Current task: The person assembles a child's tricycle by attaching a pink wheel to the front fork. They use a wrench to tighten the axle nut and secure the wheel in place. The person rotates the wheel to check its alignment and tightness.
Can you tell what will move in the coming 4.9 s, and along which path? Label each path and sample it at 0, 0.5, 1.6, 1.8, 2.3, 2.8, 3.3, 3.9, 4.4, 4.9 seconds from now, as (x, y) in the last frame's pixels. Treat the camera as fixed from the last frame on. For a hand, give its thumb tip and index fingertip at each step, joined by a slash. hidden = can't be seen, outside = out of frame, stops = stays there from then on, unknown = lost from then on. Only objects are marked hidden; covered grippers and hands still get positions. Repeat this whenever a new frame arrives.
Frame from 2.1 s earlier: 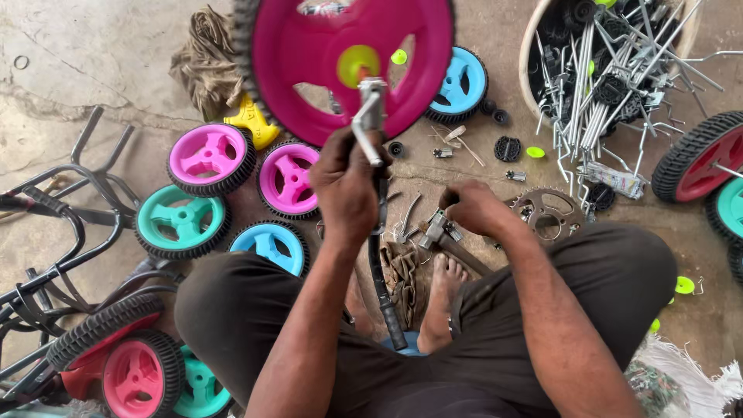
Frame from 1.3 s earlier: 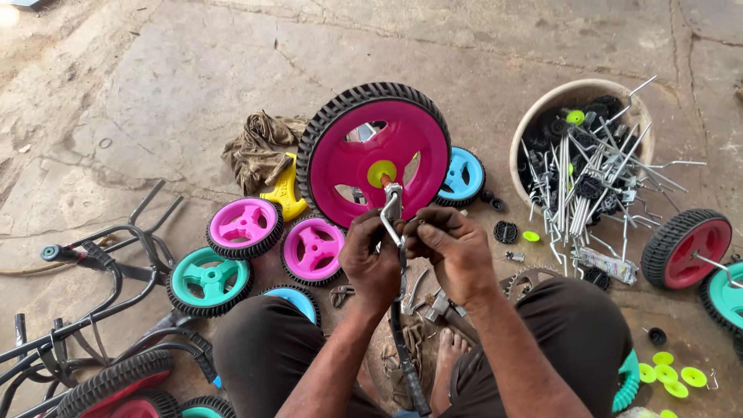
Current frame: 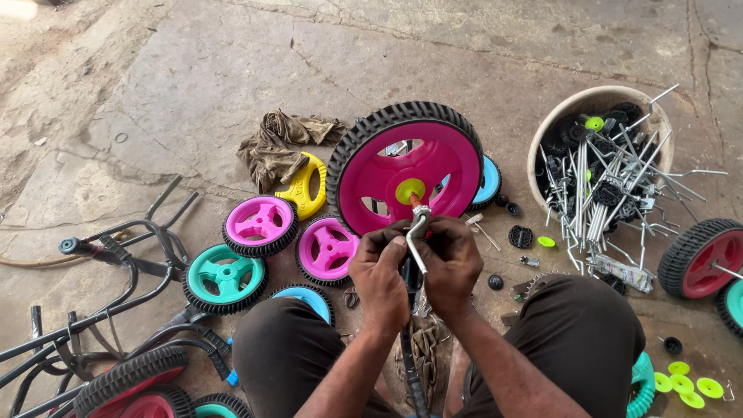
tricycle frame with pink front wheel: (410, 193) (412, 184) (409, 173) (407, 174) (409, 178) (412, 184) (403, 172) (384, 178) (354, 173) (324, 175)
left hand: (398, 238)/(400, 230) (403, 219)/(402, 212) (398, 216)/(398, 204) (394, 207)/(398, 200) (396, 217)/(400, 204) (402, 225)/(397, 203) (383, 214)/(384, 208) (373, 214)/(378, 208) (379, 206)/(364, 194) (356, 206)/(328, 189)
right hand: (415, 240)/(431, 224) (417, 229)/(432, 213) (415, 225)/(424, 205) (415, 226)/(423, 205) (420, 226)/(430, 208) (419, 234)/(431, 216) (407, 225)/(424, 210) (400, 215)/(398, 213) (431, 273)/(430, 273) (356, 341)/(354, 329)

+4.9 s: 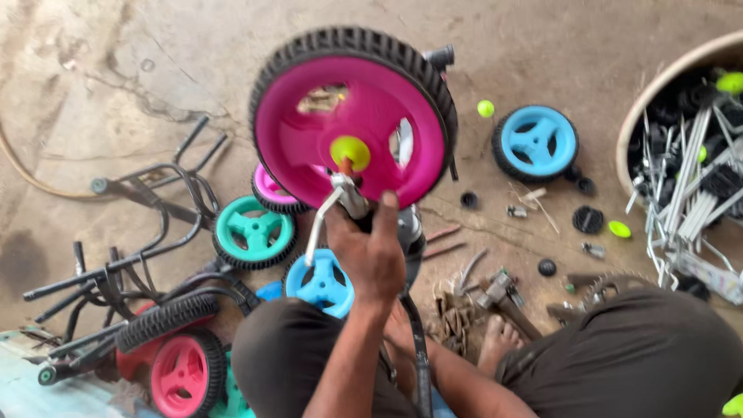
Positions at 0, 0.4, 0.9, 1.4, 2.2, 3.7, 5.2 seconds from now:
tricycle frame with pink front wheel: (349, 153) (366, 157) (453, 141) (445, 176) (336, 184) (445, 170) (403, 181)
left hand: (386, 199)/(354, 170) (402, 199)/(368, 167) (462, 200)/(449, 186) (396, 202)/(388, 187) (319, 213)/(318, 198) (498, 263)/(465, 231) (437, 200)/(428, 199)
right hand: (378, 310)/(377, 296) (378, 295)/(375, 277) (575, 186)/(582, 177) (547, 166)/(551, 159) (395, 186)/(388, 175) (451, 214)/(448, 203) (475, 181)/(468, 188)

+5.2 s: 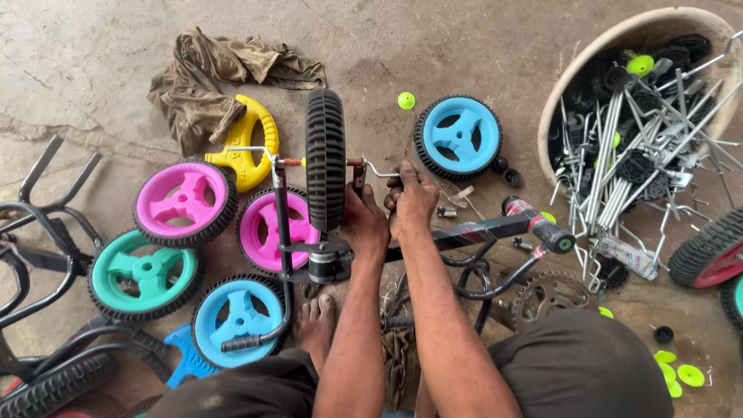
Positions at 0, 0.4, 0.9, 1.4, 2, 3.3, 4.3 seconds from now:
tricycle frame with pink front wheel: (326, 168) (331, 172) (332, 168) (340, 159) (343, 158) (352, 165) (356, 163)
left hand: (366, 188)/(357, 187) (369, 184)/(358, 177) (372, 185)/(364, 179) (377, 186)/(376, 185) (386, 185)/(382, 190) (384, 189)/(382, 187) (400, 191)/(392, 190)
right hand: (404, 164)/(397, 171) (407, 160)/(402, 165) (398, 185)/(395, 176) (377, 190)/(378, 182) (375, 184)/(377, 180) (379, 179)/(385, 180) (380, 183)/(390, 189)

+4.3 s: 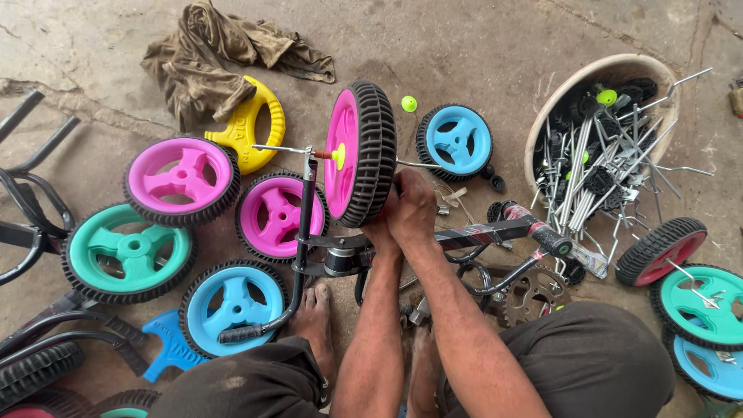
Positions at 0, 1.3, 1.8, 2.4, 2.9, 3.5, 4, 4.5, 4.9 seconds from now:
tricycle frame with pink front wheel: (358, 158) (345, 163) (382, 73) (348, 133) (624, 115) (467, 165) (393, 136) (388, 143) (390, 146)
left hand: (396, 191)/(387, 189) (405, 200)/(409, 178) (378, 120)/(411, 136) (362, 156)/(410, 196) (561, 143)/(556, 250) (428, 163)/(445, 228) (336, 190)/(363, 190) (343, 204)/(362, 165) (347, 202)/(358, 168)
right hand: (389, 180)/(398, 187) (469, 296)/(482, 268) (411, 315)/(426, 290) (392, 299)/(408, 287) (394, 309)/(413, 278) (430, 317)/(468, 255) (415, 274)/(420, 261) (395, 269)/(403, 244) (396, 272)/(401, 250)

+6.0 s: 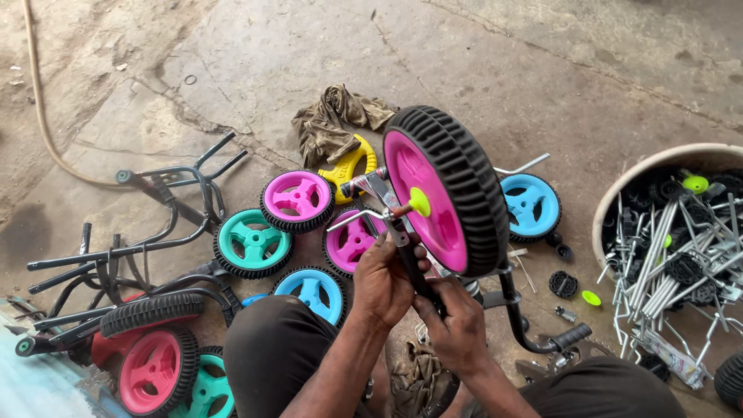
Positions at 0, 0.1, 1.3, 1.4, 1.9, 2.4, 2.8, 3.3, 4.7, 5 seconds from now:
tricycle frame with pink front wheel: (425, 202) (426, 202) (426, 203) (428, 205) (430, 219) (434, 226) (425, 225) (415, 225) (405, 216) (404, 222)
left hand: (385, 232)/(402, 213) (386, 233)/(405, 211) (388, 235)/(406, 216) (389, 242)/(400, 226) (387, 262)/(375, 224) (407, 257)/(400, 242) (408, 253)/(393, 248) (397, 261)/(385, 253) (391, 264)/(393, 238) (394, 263)/(393, 238)
right hand: (417, 297)/(424, 282) (417, 297)/(424, 282) (422, 302)/(428, 289) (422, 304)/(429, 293) (426, 317)/(428, 294) (424, 320)/(422, 290) (423, 314)/(427, 286) (425, 319)/(437, 289) (391, 250)/(385, 255) (389, 248)/(379, 258)

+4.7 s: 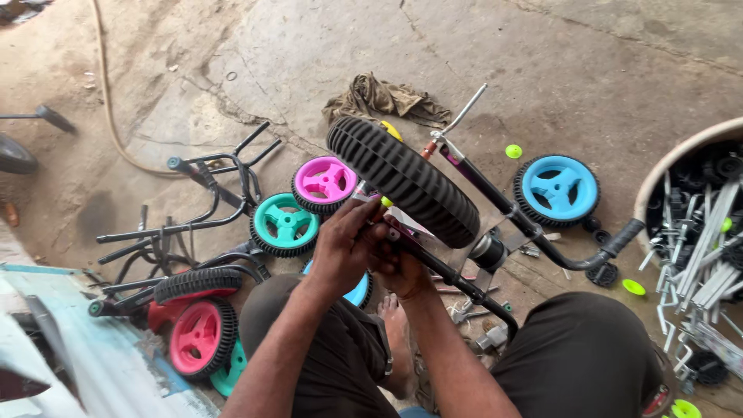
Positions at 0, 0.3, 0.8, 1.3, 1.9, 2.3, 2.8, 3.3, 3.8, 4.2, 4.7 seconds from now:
tricycle frame with pink front wheel: (402, 186) (402, 192) (403, 203) (403, 200) (402, 205) (404, 203) (414, 207) (411, 203) (394, 193) (389, 177) (424, 176)
left hand: (380, 228)/(383, 204) (382, 227)/(381, 204) (382, 236)/(386, 212) (382, 236)/(382, 215) (385, 240)/(390, 219) (388, 239)/(392, 219) (395, 245)/(400, 226) (388, 242)/(384, 224) (364, 230)/(355, 216) (380, 205)/(370, 204) (407, 249)/(403, 242)
right hand: (395, 223)/(389, 227) (396, 222)/(385, 232) (392, 227)/(384, 245) (397, 229)/(384, 231) (399, 227)/(389, 238) (392, 228)/(385, 238) (396, 227)/(389, 231) (405, 229)/(391, 230) (394, 230)/(384, 231) (413, 262)/(423, 237) (400, 221)/(412, 196)

